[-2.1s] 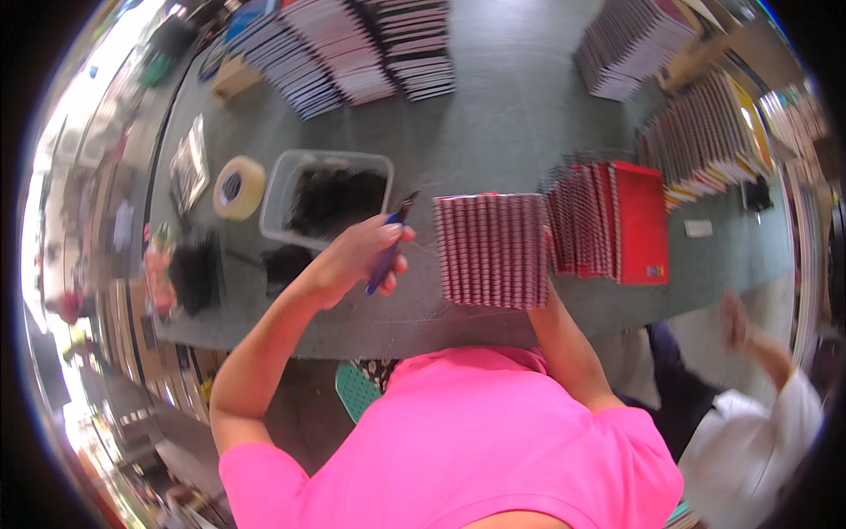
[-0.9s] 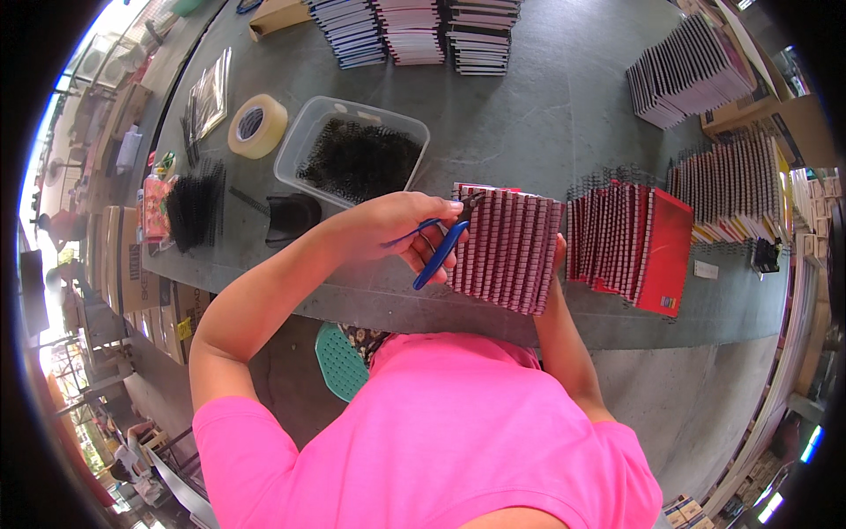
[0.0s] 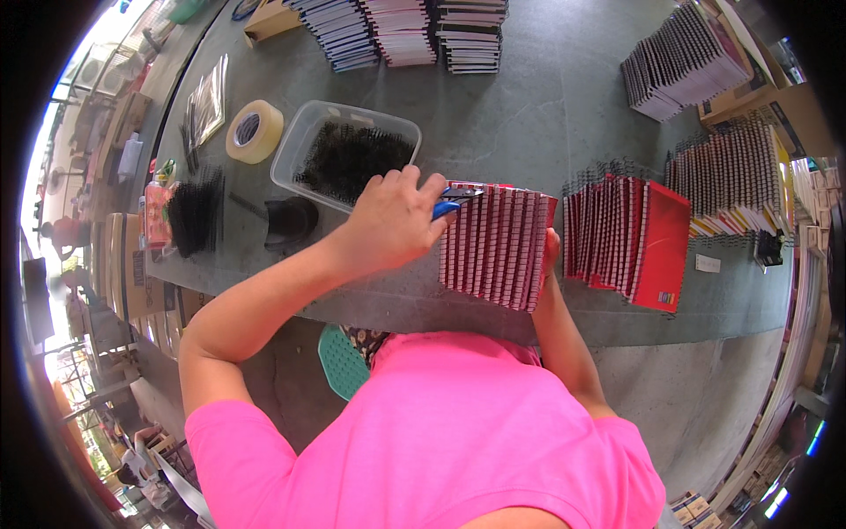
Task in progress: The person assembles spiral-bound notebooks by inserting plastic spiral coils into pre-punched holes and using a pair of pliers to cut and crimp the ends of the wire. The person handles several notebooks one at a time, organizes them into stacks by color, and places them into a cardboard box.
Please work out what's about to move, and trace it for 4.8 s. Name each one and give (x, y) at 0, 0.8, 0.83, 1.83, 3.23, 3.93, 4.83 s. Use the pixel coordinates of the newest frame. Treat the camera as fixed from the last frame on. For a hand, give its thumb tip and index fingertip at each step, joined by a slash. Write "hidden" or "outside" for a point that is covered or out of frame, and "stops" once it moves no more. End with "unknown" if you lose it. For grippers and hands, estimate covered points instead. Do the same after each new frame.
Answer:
blue-handled pliers: (451, 201) (462, 212) (459, 212) (470, 206) (480, 205) (445, 225) (415, 254)
stack of red spiral notebooks: (497, 246) (495, 251) (495, 251) (494, 249) (493, 251) (491, 249) (653, 49)
left hand: (450, 222)/(428, 200) (470, 219)/(444, 242) (469, 217)/(442, 233) (480, 216)/(443, 209) (480, 226)/(453, 206) (452, 244)/(439, 225) (419, 271)/(405, 238)
right hand: (547, 233)/(505, 219) (546, 234)/(500, 223) (546, 234)/(500, 223) (544, 235)/(501, 222) (539, 235)/(494, 223) (544, 231)/(498, 220) (693, 41)/(675, 31)

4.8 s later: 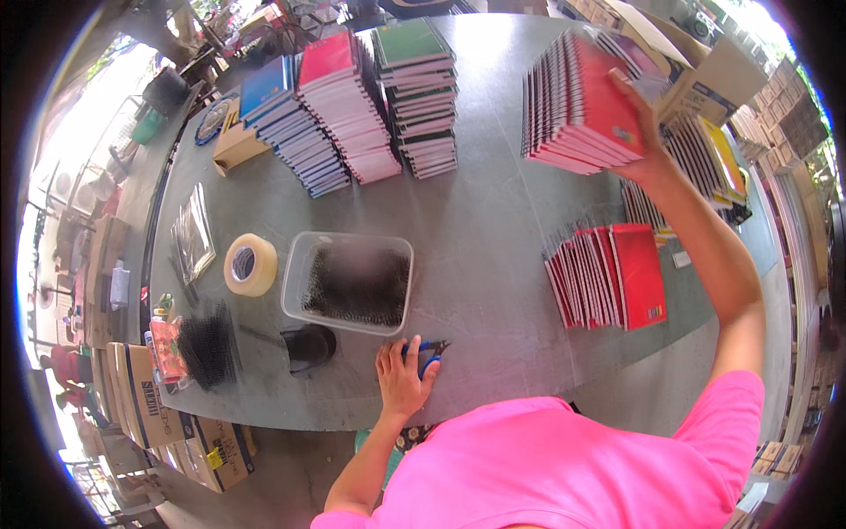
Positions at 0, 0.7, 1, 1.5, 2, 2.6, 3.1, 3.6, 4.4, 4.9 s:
stack of red spiral notebooks: (582, 106) (479, 125) stops
small white paper label: (682, 259) (682, 259) (682, 259) (682, 259) (684, 273) (472, 341) (315, 268) (250, 268) (240, 263) (240, 263)
left hand: (434, 365)/(414, 340) (433, 376)/(413, 353) (431, 376)/(411, 352) (424, 369)/(404, 346) (424, 364)/(404, 341) (489, 379)/(487, 350) (302, 280)/(294, 270) (239, 269)/(232, 268) (512, 271)/(509, 241) (619, 275)/(569, 259)
right hand: (613, 86)/(595, 78) (478, 101)/(469, 119) (472, 102)/(475, 119) unknown

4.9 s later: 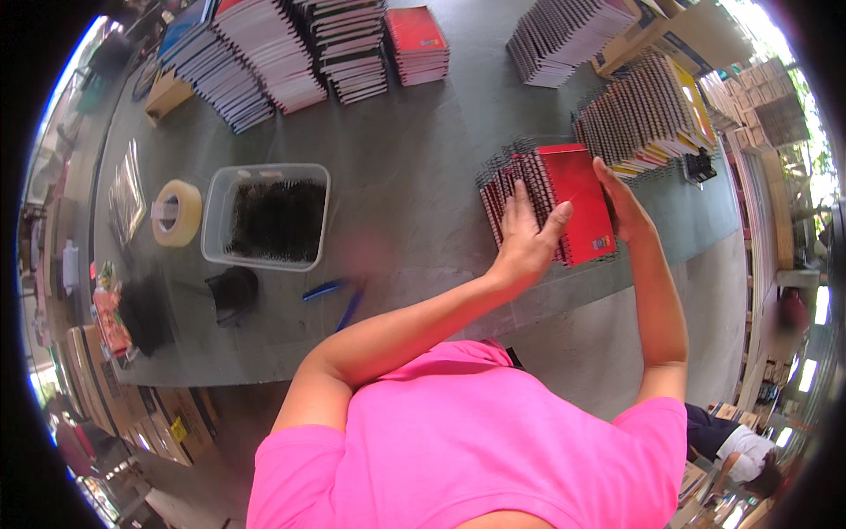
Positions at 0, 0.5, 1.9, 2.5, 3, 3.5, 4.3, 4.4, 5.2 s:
stack of red spiral notebooks: (564, 204) (573, 206) (463, 256) (526, 327) (518, 350) (514, 340) (423, 256) (412, 232) (412, 189)
left hand: (566, 204)/(510, 186) (593, 213)/(526, 190) (422, 208)/(419, 203) (515, 271)/(530, 293) (539, 322)/(532, 309) (540, 291)/(540, 297) (356, 324)/(329, 289) (357, 328)/(330, 287) (345, 325)/(346, 298)
right hand: (592, 159)/(567, 165) (595, 169)/(569, 177) (493, 234)/(471, 224) (477, 368)/(547, 321) (486, 383)/(569, 333) (481, 363)/(550, 316) (441, 237)/(391, 251) (414, 228)/(376, 240) (452, 173)/(403, 186)

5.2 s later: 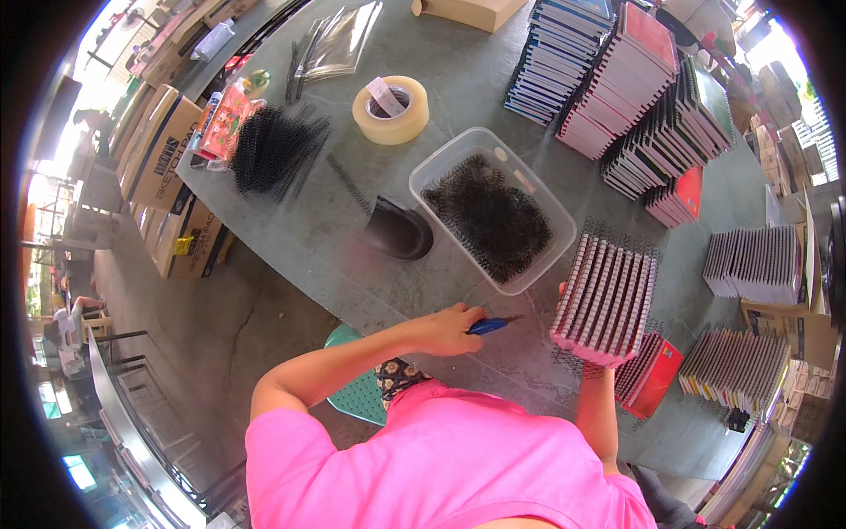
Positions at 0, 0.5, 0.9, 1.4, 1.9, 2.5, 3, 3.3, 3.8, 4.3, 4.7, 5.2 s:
blue-handled pliers: (489, 324) (514, 246) (517, 236) (511, 240) (510, 230) (511, 233) (507, 237) (508, 232) (508, 231) (511, 233) (520, 239) (526, 238)
stack of red spiral notebooks: (605, 299) (592, 292) (577, 310) (574, 309) (576, 302) stops
left hand: (469, 346)/(481, 323) (501, 265)/(503, 234) (488, 245)/(512, 212) (479, 242)/(499, 220) (479, 232)/(505, 205) (482, 230)/(510, 204) (469, 238)/(491, 218) (477, 231)/(506, 205) (478, 234)/(504, 206) (478, 239)/(501, 212) (483, 244)/(508, 216) (495, 236)/(519, 213)
right hand: (632, 310)/(595, 285) (637, 296)/(601, 271) (627, 295)/(595, 276) (628, 293)/(591, 275) (624, 286)/(591, 270) (622, 286)/(589, 271) (618, 285)/(588, 270) (617, 285)/(587, 269) stops

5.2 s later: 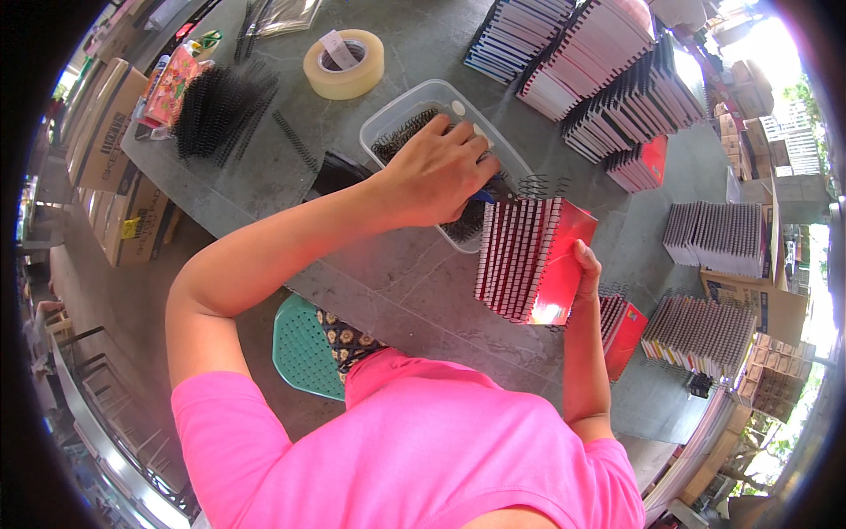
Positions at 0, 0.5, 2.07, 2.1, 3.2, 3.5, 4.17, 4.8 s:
blue-handled pliers: (488, 193) (479, 193) (469, 184) (469, 183) (478, 194) (452, 173) (468, 159) (493, 126)
left hand: (454, 191)/(480, 167) (446, 193)/(472, 168) (434, 194)/(457, 167) (434, 193)/(459, 165) (443, 207)/(455, 182) (443, 199)/(440, 168) (466, 179)/(457, 156) (505, 188)/(497, 161)
right hand: (576, 243)/(546, 230) (575, 243)/(542, 230) (567, 234)/(537, 230) (566, 234)/(536, 230) (558, 240)/(530, 234) (559, 242)/(528, 234) (561, 246)/(528, 234) (563, 249)/(527, 237)

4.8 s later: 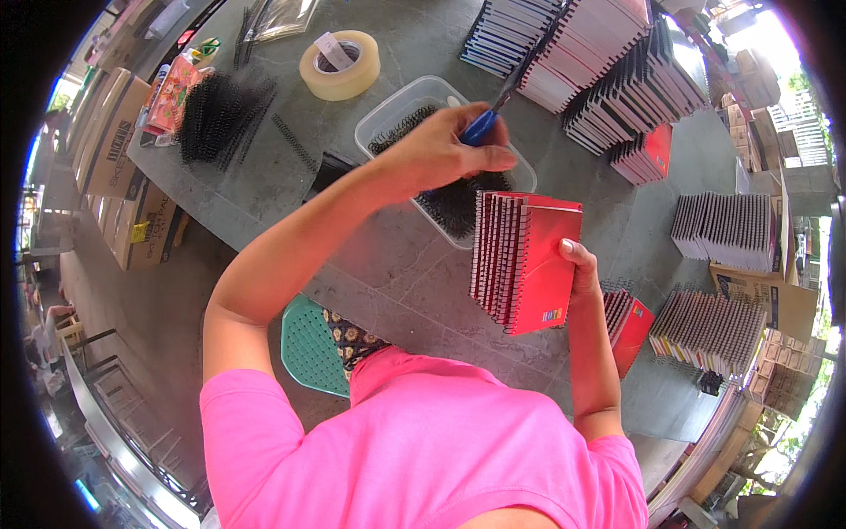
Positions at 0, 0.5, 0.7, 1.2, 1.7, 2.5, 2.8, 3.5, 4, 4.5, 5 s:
blue-handled pliers: (485, 120) (513, 182) (474, 158) (480, 240) (513, 225) (521, 279) (526, 252) (521, 284) (532, 268) (541, 268) (544, 262)
stack of red spiral notebooks: (525, 261) (539, 275) (540, 274) hidden hidden (561, 304) (558, 301) (552, 305) (548, 303) (550, 300) (546, 295)
left hand: (499, 183)/(491, 155) (514, 205)/(509, 185) (480, 186)/(467, 178) (508, 242)/(486, 253) (512, 248)/(493, 215) (559, 272)/(524, 287) (540, 269)/(508, 241) (560, 281)/(520, 291) (541, 280)/(511, 263) (553, 283)/(519, 270) (549, 282)/(510, 266)
right hand: (564, 244)/(528, 233) (594, 259)/(555, 236) (596, 261)/(561, 238) unknown

